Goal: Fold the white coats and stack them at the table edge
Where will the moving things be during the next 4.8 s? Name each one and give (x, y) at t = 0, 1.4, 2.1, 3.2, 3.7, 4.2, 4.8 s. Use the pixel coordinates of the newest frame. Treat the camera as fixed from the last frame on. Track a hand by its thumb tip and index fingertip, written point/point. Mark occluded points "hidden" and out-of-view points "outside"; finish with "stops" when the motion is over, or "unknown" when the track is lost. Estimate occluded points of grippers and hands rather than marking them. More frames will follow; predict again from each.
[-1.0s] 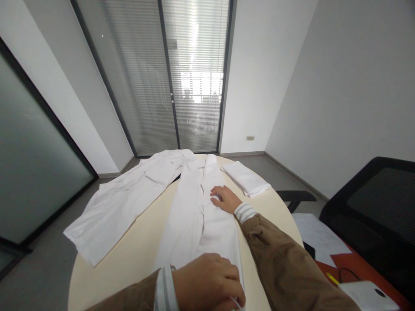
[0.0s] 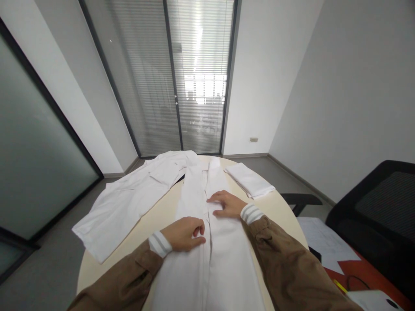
left hand: (202, 240)/(201, 236) (217, 283)/(216, 280) (214, 270)/(219, 266) (203, 200)/(205, 191) (205, 214)/(204, 197) (203, 212)/(200, 200) (207, 225)/(211, 206)
right hand: (214, 215)/(207, 202) (210, 204)/(205, 201) (211, 213)/(205, 197) (212, 211)/(204, 202) (211, 206)/(207, 197) (200, 191)/(203, 194) (206, 194)/(203, 186)

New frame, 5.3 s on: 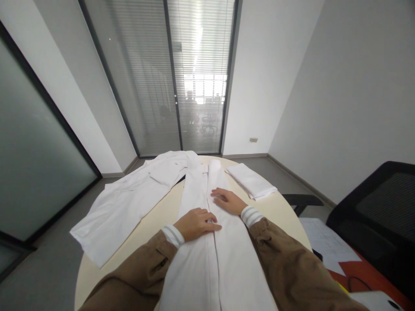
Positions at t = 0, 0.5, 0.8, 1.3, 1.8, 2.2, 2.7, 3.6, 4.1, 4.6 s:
white coat: (213, 235) (214, 224) (219, 224) (214, 212) (210, 204) (208, 201) (206, 201) (199, 199) (207, 201) (210, 203)
left hand: (215, 229)/(220, 228) (217, 248)/(221, 249) (221, 249)/(221, 248) (218, 246)/(221, 218) (218, 247)/(219, 217) (217, 246)/(220, 216) (218, 247)/(216, 210) (216, 246)/(217, 212) (219, 249)/(218, 213) unknown
right hand: (215, 200)/(211, 195) (216, 203)/(212, 196) (217, 201)/(213, 198) (227, 173)/(224, 171) (224, 164)/(222, 164) (218, 164)/(217, 161) (203, 168)/(206, 164) (198, 166)/(196, 164) (206, 171)/(206, 167) (216, 170)/(213, 167)

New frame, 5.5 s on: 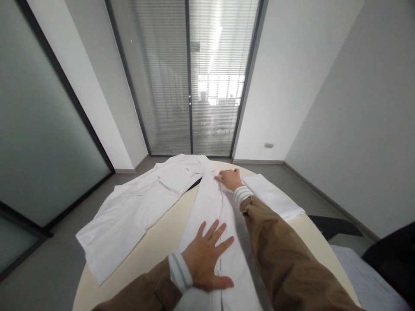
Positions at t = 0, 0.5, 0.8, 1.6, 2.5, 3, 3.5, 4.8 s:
white coat: (219, 218) (229, 237) (232, 241) (243, 262) (230, 270) (229, 270) (219, 251) (225, 243)
right hand: (215, 176)/(220, 177) (218, 163)/(222, 162) (222, 162)/(227, 160) (233, 178)/(237, 175) outside outside (227, 309)/(231, 288) (253, 254)/(249, 231)

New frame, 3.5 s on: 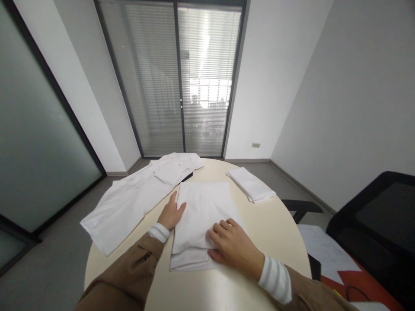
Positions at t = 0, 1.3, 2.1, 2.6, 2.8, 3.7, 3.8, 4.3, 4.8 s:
white coat: (205, 219) (210, 214) (213, 214) (211, 224) (208, 226) (208, 231) (209, 231) (209, 229) (211, 227)
left hand: (186, 203)/(178, 193) (194, 225)/(188, 201) (192, 245)/(207, 228) (202, 251)/(204, 253) (179, 194)/(184, 185) (186, 186)/(186, 184) (185, 187)/(184, 186) (188, 186)/(184, 181) (195, 202)/(200, 192)
right hand: (210, 252)/(213, 240) (231, 220)/(230, 206) (232, 223)/(229, 202) (233, 186)/(229, 182) (230, 189)/(227, 184) (226, 187)/(225, 187) (226, 187)/(225, 188) (226, 187)/(224, 184) (223, 187)/(221, 182)

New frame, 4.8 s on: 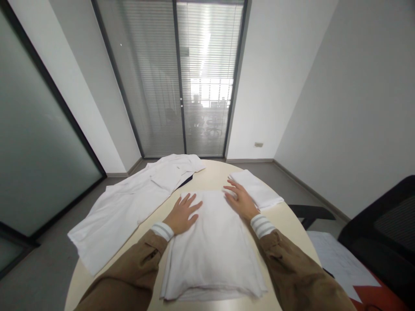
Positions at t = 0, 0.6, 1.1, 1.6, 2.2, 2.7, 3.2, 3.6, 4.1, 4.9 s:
white coat: (211, 242) (214, 243) (212, 232) (211, 244) (210, 237) (211, 237) (211, 236) (207, 229) (214, 222) (212, 219)
left hand: (194, 212)/(199, 200) (213, 253)/(216, 217) (231, 306)/(246, 269) (202, 222)/(207, 209) (196, 208)/(196, 194) (192, 203)/(189, 192) (187, 195)/(181, 189) (185, 194)/(181, 187) (193, 210)/(191, 191) (187, 201)/(187, 196)
right hand: (225, 195)/(223, 188) (216, 207)/(210, 198) (216, 203)/(217, 193) (211, 219)/(207, 203) (221, 201)/(225, 190) (223, 201)/(230, 188) unknown

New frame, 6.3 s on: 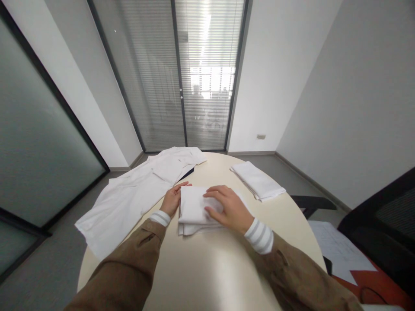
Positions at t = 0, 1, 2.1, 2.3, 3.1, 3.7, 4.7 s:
white coat: (207, 209) (218, 209) (213, 213) (213, 212) (214, 211) (217, 210) (219, 209)
left hand: (188, 188)/(188, 183) (188, 193)/(189, 196) (202, 236)/(207, 201) (195, 233)/(209, 203) (206, 232)/(217, 217) (208, 217)/(202, 196) (200, 205)/(184, 189)
right hand: (210, 207)/(206, 196) (192, 230)/(189, 223) (224, 239)/(207, 205) (236, 235)/(216, 198) (217, 215)/(211, 195) (233, 194)/(236, 185) (240, 191)/(238, 183)

